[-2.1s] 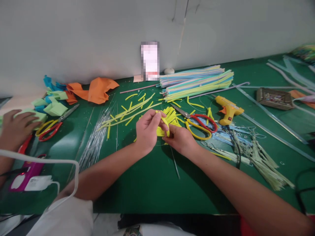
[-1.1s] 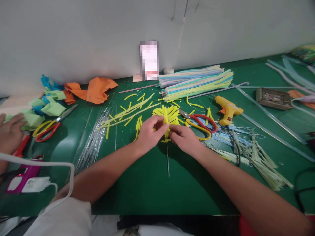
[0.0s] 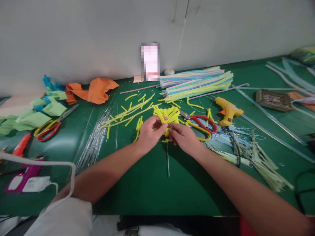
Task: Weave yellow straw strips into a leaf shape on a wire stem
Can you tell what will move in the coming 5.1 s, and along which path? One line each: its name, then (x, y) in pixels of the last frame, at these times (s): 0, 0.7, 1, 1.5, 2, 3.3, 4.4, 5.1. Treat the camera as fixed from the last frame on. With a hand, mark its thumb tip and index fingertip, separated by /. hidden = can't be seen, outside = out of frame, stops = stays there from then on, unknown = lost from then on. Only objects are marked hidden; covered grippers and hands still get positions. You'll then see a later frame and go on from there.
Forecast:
left hand: (165, 124)/(164, 120) (162, 126)/(164, 123) (162, 131)/(167, 125) (166, 129)/(165, 127) (164, 131)/(167, 127) (166, 133)/(164, 133) (168, 136)/(166, 136) (165, 134)/(165, 134)
right hand: (167, 129)/(162, 131) (168, 134)/(167, 132) (169, 135)/(165, 130) (167, 133)/(168, 133) (167, 135)/(167, 132) (168, 130)/(171, 132) (171, 132)/(170, 131) (167, 132)/(169, 135)

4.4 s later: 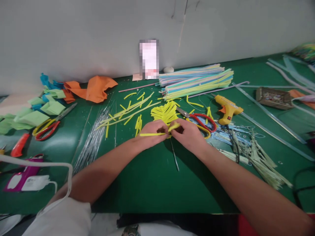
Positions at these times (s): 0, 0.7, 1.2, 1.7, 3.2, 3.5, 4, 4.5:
yellow woven leaf on wire stem: (165, 113) (165, 113) (165, 113) (165, 114) (166, 109) (170, 100) (172, 100) (172, 101)
left hand: (166, 135)/(165, 134) (164, 132)/(164, 133) (162, 133)/(163, 133) (160, 134)/(162, 134) (166, 129)/(166, 127) (162, 125)/(159, 125) (163, 126)/(160, 126) (162, 124)/(158, 124)
right hand: (170, 130)/(169, 129) (166, 131)/(168, 133) (172, 129)/(176, 131) (173, 129)/(178, 131) (167, 128)/(169, 131) (169, 127)/(169, 127) (171, 122)/(172, 124) (174, 120)/(173, 124)

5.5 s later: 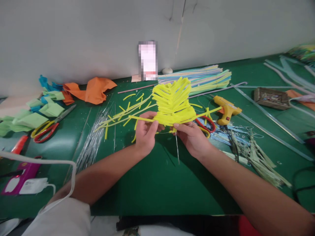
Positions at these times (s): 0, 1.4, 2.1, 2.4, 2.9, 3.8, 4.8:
yellow woven leaf on wire stem: (173, 103) (182, 99) (183, 100) (181, 100) (181, 96) stops
left hand: (156, 120)/(153, 114) (153, 112)/(147, 113) (158, 115)/(150, 109) (159, 116)/(151, 109) (160, 118)/(152, 112) (158, 112)/(155, 111) (159, 113)/(156, 111)
right hand: (170, 124)/(171, 122) (171, 124)/(172, 123) (170, 125)/(171, 122) (171, 123)/(172, 124) (175, 119)/(178, 122) (175, 121)/(177, 121) (174, 121)/(175, 119)

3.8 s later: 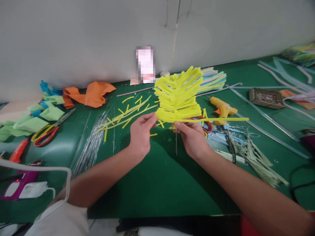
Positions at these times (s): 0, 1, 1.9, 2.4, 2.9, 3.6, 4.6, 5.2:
yellow woven leaf on wire stem: (178, 98) (177, 99) (170, 100) (168, 99) (164, 98) (160, 98) (157, 98) (161, 98)
left hand: (155, 114)/(153, 113) (156, 115)/(154, 113) (164, 121)/(162, 119) (168, 123)/(164, 118) (162, 120)/(159, 117) (157, 117)/(153, 117) (156, 117)/(153, 116) (161, 120)/(157, 116)
right hand: (172, 122)/(173, 122) (171, 122)/(172, 120) (179, 116)/(179, 122) (174, 120)/(174, 124) (175, 121)/(175, 119) (175, 128)/(170, 122) (176, 120)/(177, 118) (177, 119)/(179, 114)

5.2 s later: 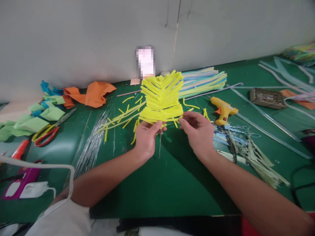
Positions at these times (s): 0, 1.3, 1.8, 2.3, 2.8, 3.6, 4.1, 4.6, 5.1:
left hand: (161, 120)/(158, 116) (159, 119)/(156, 117) (157, 119)/(152, 114) (160, 118)/(158, 115) (161, 118)/(160, 116) (161, 119)/(161, 119) (165, 122)/(162, 121) (165, 122)/(163, 123) (165, 124)/(165, 123)
right hand: (177, 119)/(180, 114) (179, 117)/(179, 114) (177, 121)/(178, 121) (175, 121)/(177, 125) (175, 120)/(176, 125) (182, 116)/(182, 115) (175, 123)/(177, 115) (176, 120)/(176, 120) (179, 120)/(181, 125)

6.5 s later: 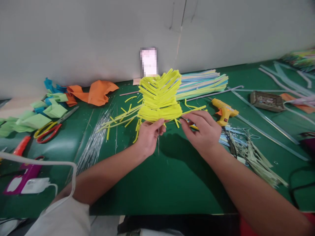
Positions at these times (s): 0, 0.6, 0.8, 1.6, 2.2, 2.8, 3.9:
yellow woven leaf on wire stem: (159, 97) (159, 97) (159, 97) (162, 98) (163, 97) (163, 98) (171, 98)
left hand: (164, 119)/(162, 118) (163, 118)/(162, 118) (163, 118)/(162, 119) (167, 121)/(164, 116) (167, 121)/(165, 119) (166, 121)/(161, 118) (147, 108)/(144, 108)

